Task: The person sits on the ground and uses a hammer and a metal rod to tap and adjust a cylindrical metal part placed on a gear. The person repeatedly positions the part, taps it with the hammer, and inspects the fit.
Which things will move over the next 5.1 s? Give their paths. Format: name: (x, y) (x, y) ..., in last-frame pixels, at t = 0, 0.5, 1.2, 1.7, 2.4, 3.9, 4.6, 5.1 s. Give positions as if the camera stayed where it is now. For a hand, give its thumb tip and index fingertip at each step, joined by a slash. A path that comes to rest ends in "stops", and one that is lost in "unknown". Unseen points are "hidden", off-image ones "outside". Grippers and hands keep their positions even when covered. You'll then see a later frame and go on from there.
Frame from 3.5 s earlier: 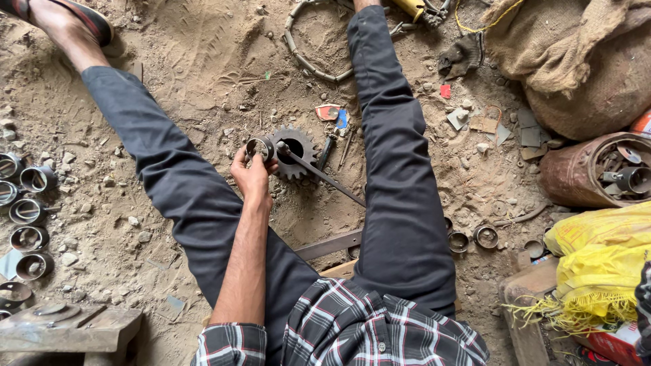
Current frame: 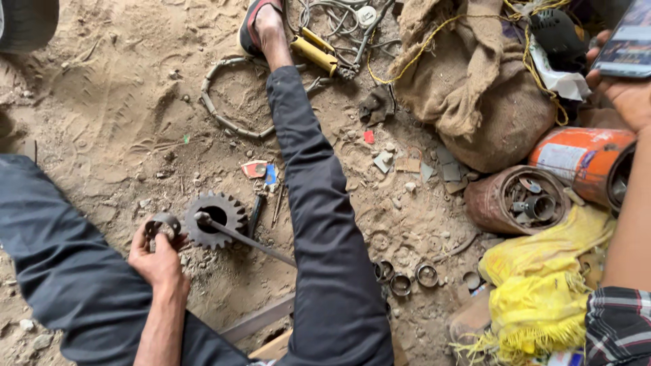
short cylindrical metal ring: (162, 228) (166, 233) (171, 227) (169, 228) (171, 226) (135, 241) (147, 235) (141, 238)
ball-peen hammer with metal handle: (238, 236) (238, 236) (238, 236) (238, 236) (238, 236) (208, 246) (194, 227) (194, 221)
black smartphone: (627, 43) (547, 36) (533, 35) (519, 33) (516, 28) (501, 57) stops
left hand: (161, 231)/(154, 216) (166, 234)/(157, 218) (168, 230)/(162, 214) (165, 229)/(159, 215) (167, 228)/(162, 213) (146, 235)/(133, 227) (166, 236)/(135, 225) (154, 235)/(123, 230)
right hand: (649, 40)/(618, 39) (590, 21)/(561, 32) (583, 16)/(581, 17) (522, 55)/(520, 26) (535, 44)/(543, 7) (217, 254)/(228, 252) (207, 238)/(212, 232) (205, 231)/(201, 218)

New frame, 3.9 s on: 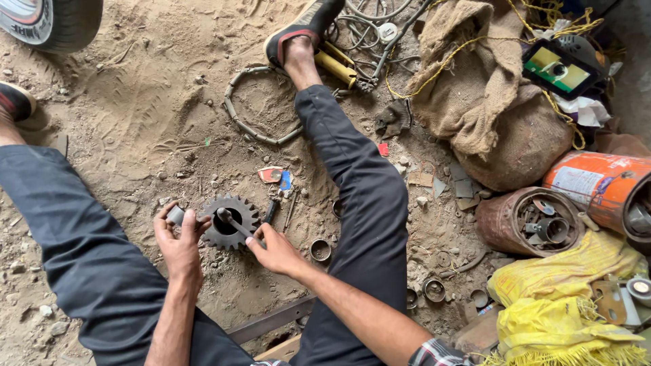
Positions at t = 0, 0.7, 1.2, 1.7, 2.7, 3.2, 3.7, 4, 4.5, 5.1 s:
short cylindrical metal ring: (177, 217) (189, 212) (183, 214) (166, 212) (201, 215) (196, 223) (203, 213) (204, 213) (197, 219) (199, 217)
ball-peen hammer with metal handle: (242, 230) (236, 208) (239, 202) (253, 221) (235, 211) (228, 212) (227, 229) (228, 227) (226, 225) (232, 218)
left hand: (188, 211)/(176, 203) (207, 214)/(179, 201) (195, 213)/(166, 205) (185, 212)/(152, 207) (214, 217)/(188, 205) (211, 226)/(184, 210) (215, 214)/(190, 199) (219, 218)/(191, 200) stops
right hand: (250, 239)/(259, 238) (247, 221)/(250, 216) (247, 213)/(243, 200) (251, 218)/(251, 213) (246, 223)/(243, 216) (240, 223)/(238, 211) (233, 241)/(233, 228) (239, 237)/(238, 225) (239, 235)/(237, 221) (242, 228)/(241, 214)

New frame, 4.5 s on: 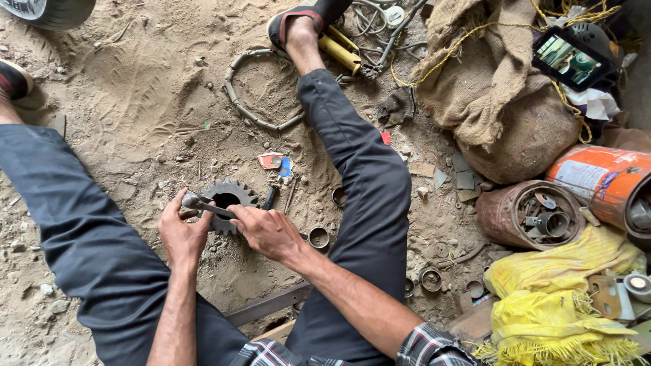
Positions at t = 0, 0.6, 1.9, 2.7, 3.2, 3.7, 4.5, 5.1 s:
ball-peen hammer with metal handle: (221, 211) (228, 204) (225, 207) (227, 204) (223, 210) (222, 213) (222, 210) (250, 183)
right hand: (234, 222)/(232, 207) (237, 214)/(236, 201) (234, 220)/(231, 204) (236, 216)/(234, 203) (232, 221)/(230, 206) (231, 222)/(230, 207) (232, 221)/(230, 206) (252, 192)/(251, 183)

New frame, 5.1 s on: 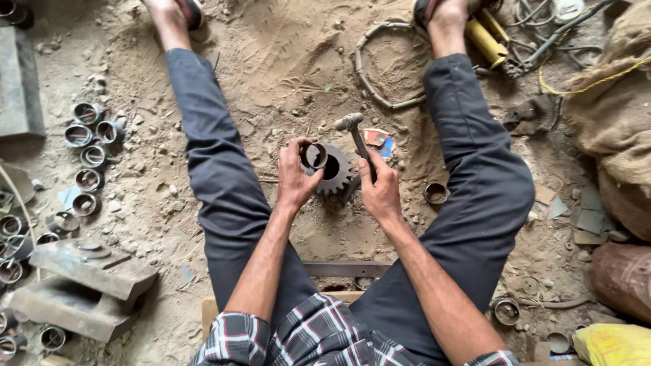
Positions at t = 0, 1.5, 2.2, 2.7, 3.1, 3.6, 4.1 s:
short cylindrical metal ring: (314, 156) (336, 178) (336, 174) (333, 159) stops
ball-peen hammer with metal handle: (362, 149) (368, 162) (373, 160) (364, 166) (364, 166) (367, 169) (362, 167)
left hand: (322, 167)/(311, 141) (349, 190)/(342, 164) (347, 191)/(338, 162) (345, 162)/(335, 143) (348, 169)/(334, 144) (355, 171)/(338, 144) (348, 170)/(335, 143)
right hand: (363, 158)/(362, 150) (347, 179)/(356, 160) (374, 176)/(368, 170) (371, 187)/(372, 157) (370, 189)/(369, 160) (375, 192)/(372, 161) (369, 187)/(367, 158)

